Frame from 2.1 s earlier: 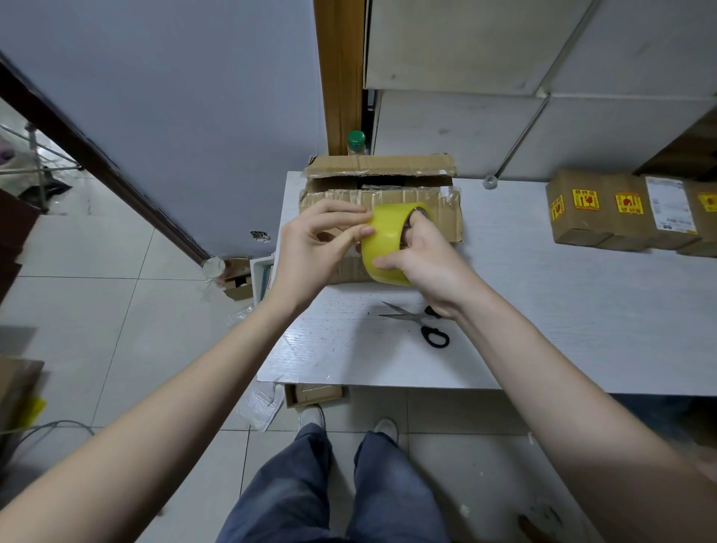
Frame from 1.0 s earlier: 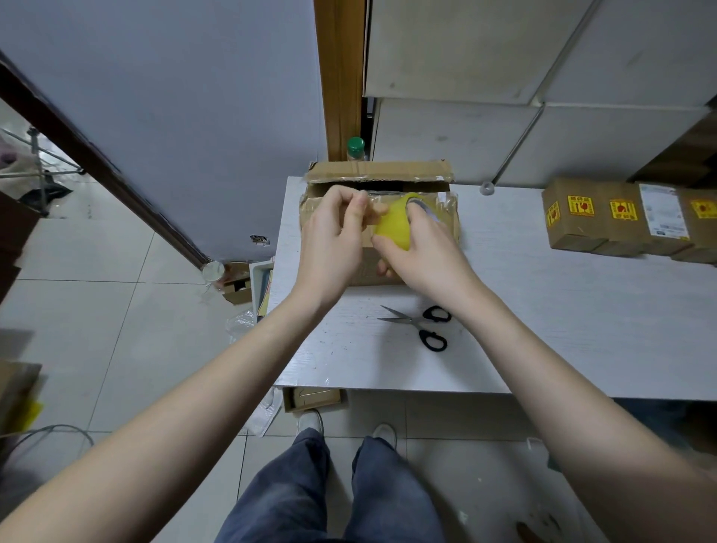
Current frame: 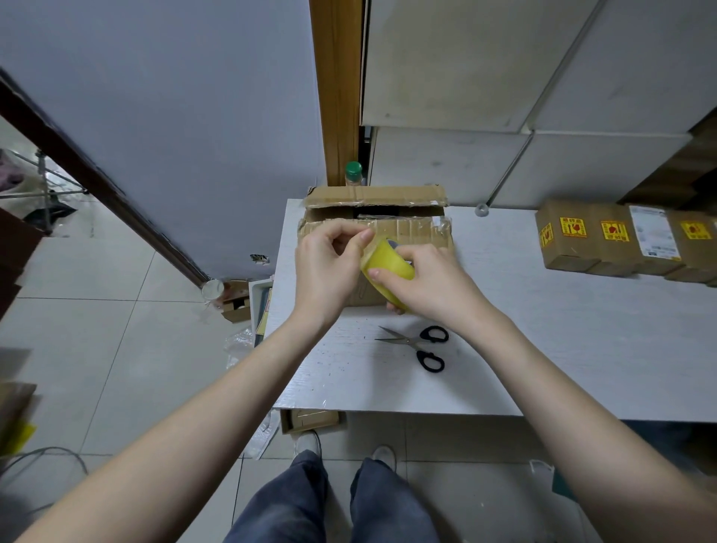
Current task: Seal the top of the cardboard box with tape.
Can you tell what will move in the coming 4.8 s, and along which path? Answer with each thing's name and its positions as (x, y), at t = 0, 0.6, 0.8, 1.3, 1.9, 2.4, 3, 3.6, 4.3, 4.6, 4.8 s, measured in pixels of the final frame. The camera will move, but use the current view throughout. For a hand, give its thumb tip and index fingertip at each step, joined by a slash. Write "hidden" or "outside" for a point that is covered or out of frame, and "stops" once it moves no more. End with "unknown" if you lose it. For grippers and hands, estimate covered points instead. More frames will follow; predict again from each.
yellow roll of packing tape: (390, 269) (433, 266) (473, 266) (460, 247) (426, 230) (416, 232) (392, 234) (385, 237) (386, 244) stops
left hand: (366, 231)/(373, 235) (382, 202)/(386, 208) (379, 185)/(387, 190) (341, 169)/(347, 168) (299, 160)/(306, 160) (287, 201)/(296, 202) (267, 218)/(277, 222) (267, 226)/(273, 231) (289, 237)/(292, 246) (294, 237)/(296, 245) (296, 249)/(298, 245)
right hand: (370, 267)/(385, 281) (422, 259)/(439, 282) (439, 241)/(470, 270) (441, 226)/(471, 250) (391, 197)/(416, 213) (373, 208)/(394, 216) (347, 215)/(371, 221) (340, 217)/(363, 219) (345, 217)/(367, 225) stops

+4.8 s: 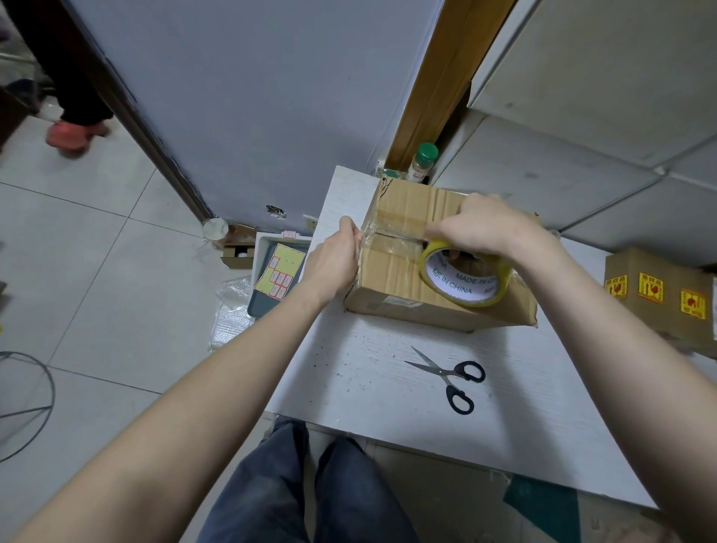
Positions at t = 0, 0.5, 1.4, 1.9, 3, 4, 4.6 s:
yellow roll of packing tape: (465, 272) (471, 275) (477, 265) (518, 244) (550, 315) (574, 303) (626, 348)
large brown cardboard box: (434, 259) (434, 259) (452, 265) (477, 295) (468, 290) stops
left hand: (346, 244)/(351, 240) (338, 229)/(344, 237) (391, 225)/(378, 193) (423, 263)/(435, 207) (470, 276)/(461, 210) (476, 276)/(468, 223) (490, 275)/(469, 219)
right hand: (425, 230)/(450, 245) (437, 231)/(459, 242) (487, 241)/(486, 273) (509, 209)/(524, 232) (513, 275)/(556, 282) (554, 258)/(591, 295) (596, 304)/(627, 331)

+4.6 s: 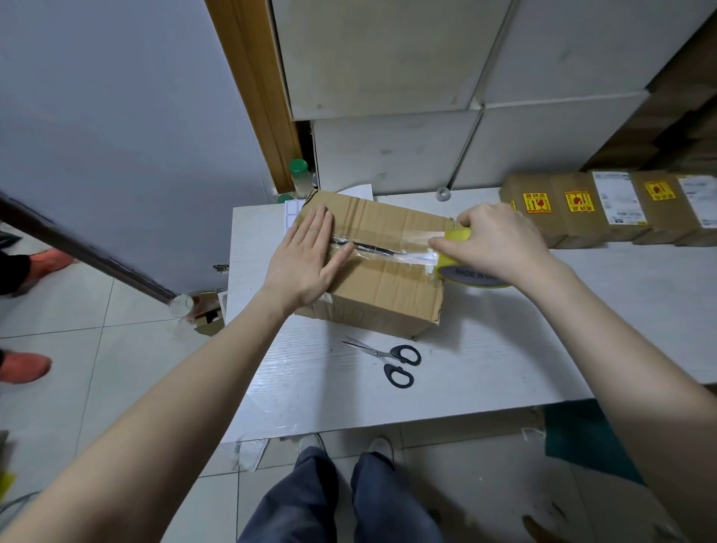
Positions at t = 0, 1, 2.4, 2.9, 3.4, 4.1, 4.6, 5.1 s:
yellow roll of packing tape: (470, 260) (488, 262) (501, 271) (503, 288) (485, 247) (356, 192) (286, 153) (286, 166)
large brown cardboard box: (364, 264) (375, 258) (396, 266) (390, 262) (364, 247) (309, 228) (275, 212) (310, 222)
left hand: (347, 246)/(326, 208) (404, 250)/(385, 216) (493, 305)/(459, 243) (478, 292)/(453, 238) (428, 260)/(429, 205) (279, 198)/(302, 149) (250, 172)/(239, 129) (261, 208)/(262, 165)
right hand: (433, 234)/(467, 246) (467, 234)/(505, 259) (478, 247)/(504, 267) (492, 277)/(502, 296) (468, 226)/(492, 245) (344, 199)/(346, 150) (287, 168)/(299, 118) (264, 158)/(292, 137)

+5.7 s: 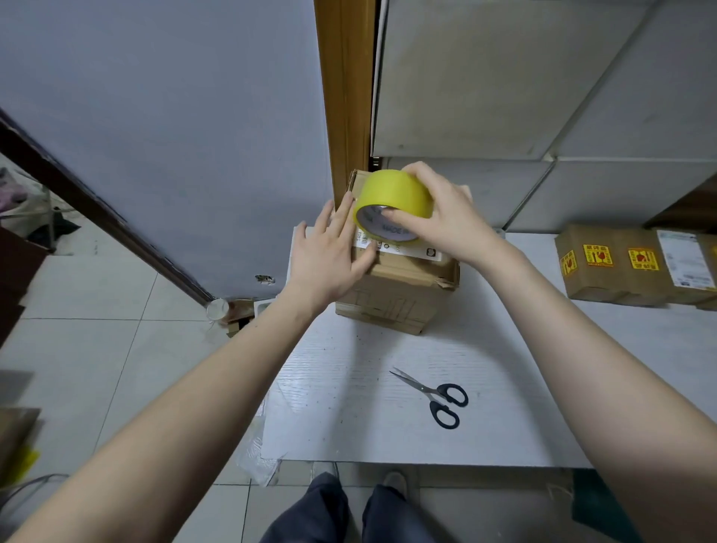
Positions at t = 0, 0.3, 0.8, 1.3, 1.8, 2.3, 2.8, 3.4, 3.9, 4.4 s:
yellow roll of packing tape: (393, 206) (487, 210) (491, 227) (479, 219) (521, 231) (523, 261) (510, 263) (506, 271) (493, 224) (388, 249)
large brown cardboard box: (398, 257) (401, 251) (405, 250) (397, 248) (403, 247) (418, 242) (414, 239) (413, 239) (446, 273) (405, 303)
left hand: (371, 240)/(355, 203) (376, 239)/(355, 196) (418, 240)/(385, 199) (435, 247)/(422, 207) (438, 252)/(428, 213) (485, 264)/(456, 213) (484, 266)/(464, 234) (457, 245)/(458, 255) (424, 220)/(412, 197) (339, 260)/(341, 242)
right hand: (385, 207)/(397, 183) (464, 213)/(473, 175) (477, 200)/(495, 203) (484, 198)/(503, 220) (496, 210)/(528, 218) (505, 239)/(527, 247) (502, 247)/(512, 245) (505, 250)/(519, 267) (484, 256)/(508, 203) (390, 257)/(389, 210)

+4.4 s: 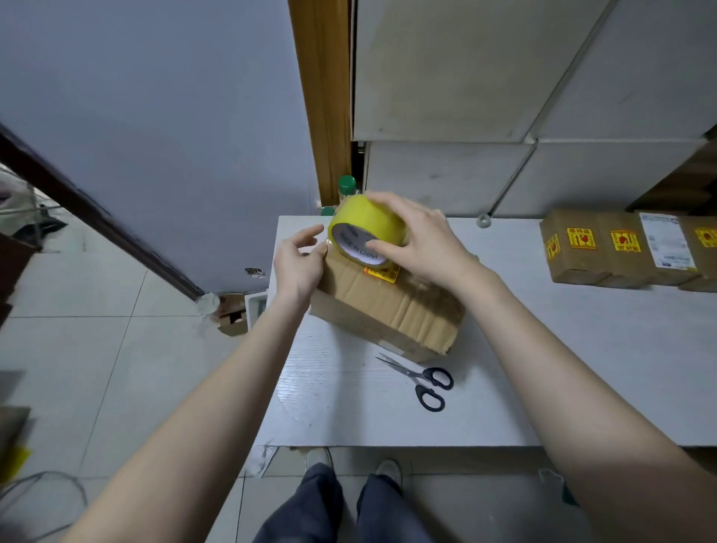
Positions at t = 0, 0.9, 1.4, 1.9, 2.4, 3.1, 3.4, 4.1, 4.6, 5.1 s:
yellow roll of packing tape: (366, 231) (430, 282) (436, 273) (465, 285) (503, 339) (511, 339) (500, 341) (501, 334) (485, 289) (458, 223)
large brown cardboard box: (387, 286) (384, 285) (386, 287) (386, 284) (394, 283) (395, 280) (397, 284) (399, 272) (418, 258) (424, 287)
left hand: (321, 245)/(322, 226) (322, 258)/(343, 226) (370, 271)/(369, 235) (381, 269)/(369, 230) (400, 251)/(365, 224) (395, 257)/(376, 224) (412, 272)/(383, 233) (443, 339)/(444, 283) (424, 267)/(418, 267) (387, 201)/(391, 207)
right hand: (369, 239)/(367, 192) (411, 274)/(398, 244) (426, 300)/(453, 265) (444, 267)/(458, 244) (478, 302)/(511, 332) (477, 310)/(515, 322) (479, 308)/(508, 338) (492, 329)/(506, 334) (475, 291)/(496, 248) (446, 226)/(479, 180)

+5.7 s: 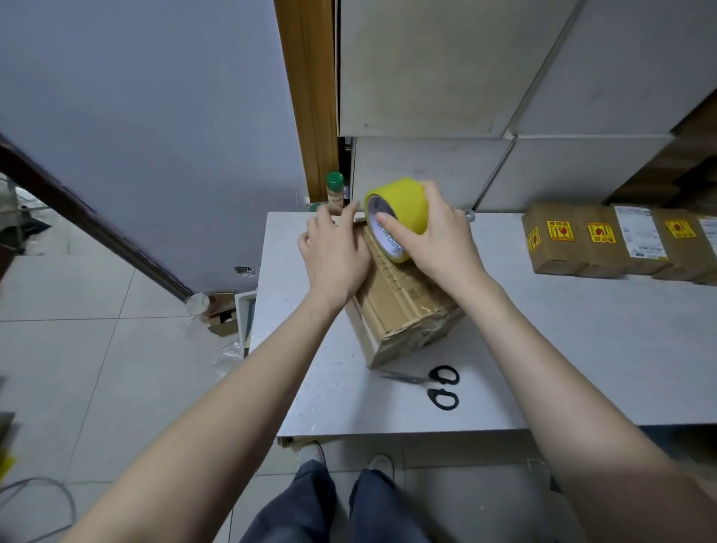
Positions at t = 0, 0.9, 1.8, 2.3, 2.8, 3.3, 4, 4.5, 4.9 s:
yellow roll of packing tape: (397, 218) (424, 224) (427, 238) (462, 271) (454, 246) (454, 258) (512, 254) (498, 298) (482, 297)
large brown cardboard box: (401, 289) (418, 295) (420, 308) (386, 263) (383, 260) (374, 266) (373, 269) (375, 268) (384, 265)
left hand: (353, 230)/(354, 203) (356, 236)/(338, 250) (396, 231)/(396, 243) (353, 196)/(359, 192) (333, 214)/(347, 201) (311, 231)/(323, 218) (303, 248)/(325, 214) (306, 255)/(322, 214) (350, 245)/(330, 202)
right hand: (378, 213)/(409, 191) (412, 209)/(439, 187) (409, 225)/(434, 198) (420, 225)/(463, 193) (440, 201)/(469, 189) (451, 223)/(470, 249) (474, 229)/(511, 237) (468, 267)/(502, 282) (461, 266)/(495, 285)

